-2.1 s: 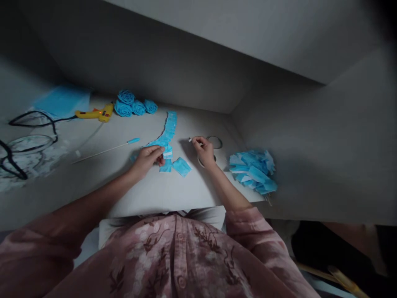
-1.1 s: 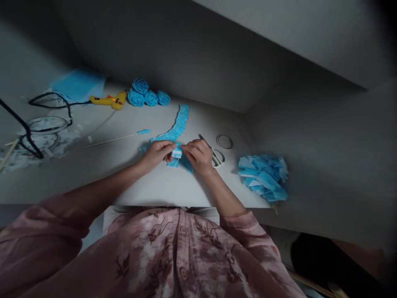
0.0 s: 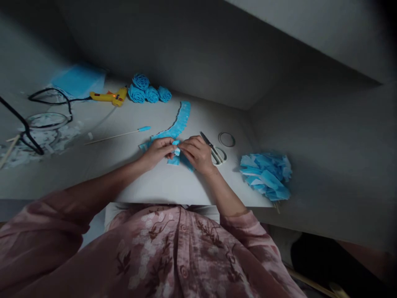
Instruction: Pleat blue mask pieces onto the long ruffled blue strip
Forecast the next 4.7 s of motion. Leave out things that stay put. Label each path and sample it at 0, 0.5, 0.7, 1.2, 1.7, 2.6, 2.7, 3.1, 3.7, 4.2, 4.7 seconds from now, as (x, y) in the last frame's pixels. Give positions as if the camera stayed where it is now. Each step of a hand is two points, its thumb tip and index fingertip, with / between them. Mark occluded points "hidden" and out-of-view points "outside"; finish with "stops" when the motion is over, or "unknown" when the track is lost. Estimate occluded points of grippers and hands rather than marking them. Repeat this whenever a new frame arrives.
small blue mask piece: (177, 149) (180, 145) (181, 145) (181, 148) (177, 148) (181, 144) (181, 144) (181, 143) (184, 148) (192, 146) (190, 147)
right hand: (181, 148)/(176, 146) (183, 146)/(179, 133) (178, 150)/(177, 135) (179, 151)/(178, 133) (177, 155)/(174, 137) (191, 138)/(187, 133) (191, 138)/(189, 133) (195, 136)/(192, 140) (186, 144)/(184, 132) (193, 139)/(187, 129) (191, 140)/(185, 130)

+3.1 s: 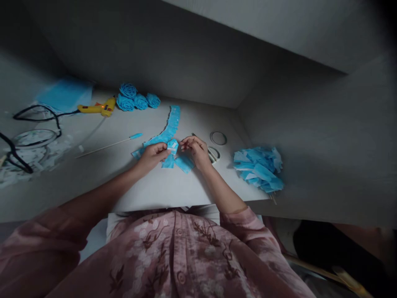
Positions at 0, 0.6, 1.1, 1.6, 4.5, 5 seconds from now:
small blue mask piece: (172, 147) (176, 151) (184, 148) (182, 149) (191, 146) (191, 145)
left hand: (172, 151)/(165, 154) (175, 155)/(167, 160) (174, 150)/(172, 148) (172, 150)/(171, 152) unknown
right hand: (185, 138)/(183, 143) (178, 147)/(175, 135) (184, 141)/(178, 132) (182, 143)/(176, 134) (189, 135)/(186, 131) (188, 135)/(186, 132)

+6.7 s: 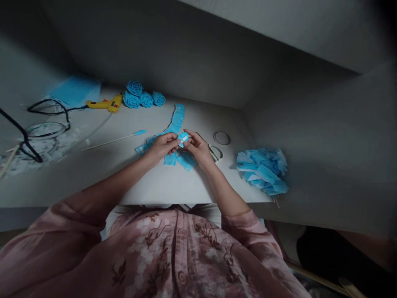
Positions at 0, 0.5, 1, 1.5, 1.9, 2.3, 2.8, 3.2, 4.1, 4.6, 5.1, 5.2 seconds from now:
small blue mask piece: (183, 139) (186, 143) (187, 146) (184, 142) (183, 141) (185, 140) (185, 139) stops
left hand: (183, 141)/(177, 143) (184, 144)/(181, 142) (184, 149)/(176, 152) (184, 146)/(177, 148) (182, 143)/(176, 147) (184, 141)/(175, 148) (182, 143)/(176, 145) (178, 140)/(174, 143) (180, 143)/(179, 144) (179, 144)/(179, 145) (178, 143)/(179, 145) (177, 141)/(176, 142)
right hand: (183, 141)/(181, 130) (183, 141)/(184, 129) (183, 142)/(184, 127) (193, 132)/(192, 123) (186, 137)/(187, 126) (187, 137)/(188, 126) (187, 137)/(188, 127) (188, 137)/(188, 128) (183, 142)/(183, 129) (183, 144)/(181, 131) (182, 143)/(182, 130) (184, 141)/(184, 128)

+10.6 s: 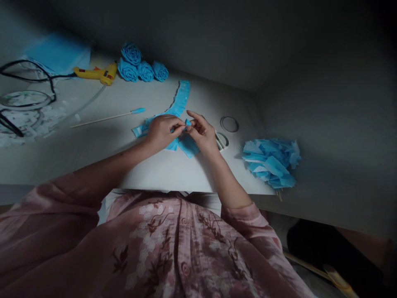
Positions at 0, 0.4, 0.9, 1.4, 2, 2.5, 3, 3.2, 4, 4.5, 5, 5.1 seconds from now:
left hand: (181, 126)/(183, 130) (181, 126)/(183, 130) (179, 127)/(182, 129) (180, 128)/(182, 129) (180, 128)/(183, 128) (181, 126)/(183, 129) (181, 126)/(183, 129) (181, 124)/(182, 129) (179, 109)/(171, 114) (181, 125)/(177, 112) (183, 126)/(183, 110) (182, 128)/(183, 110)
right hand: (184, 126)/(184, 112) (183, 126)/(184, 110) (183, 127)/(184, 111) (184, 127)/(183, 113) (183, 128)/(183, 113) (184, 127)/(184, 113) (184, 126)/(185, 113) (183, 126)/(185, 113) (194, 121)/(192, 110) (190, 123)/(188, 115) (186, 124)/(186, 113) (186, 124)/(186, 113)

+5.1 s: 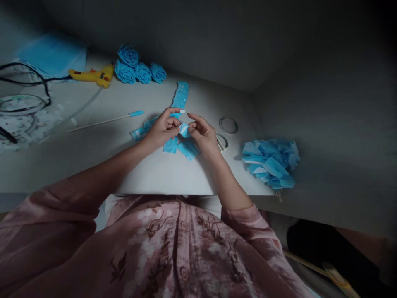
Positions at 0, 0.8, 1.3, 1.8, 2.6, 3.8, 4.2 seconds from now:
left hand: (181, 131)/(181, 112) (179, 118)/(175, 121) (180, 128)/(182, 126) (179, 128)/(181, 131) (178, 129)/(180, 132) (179, 127)/(181, 130) (180, 126)/(180, 129)

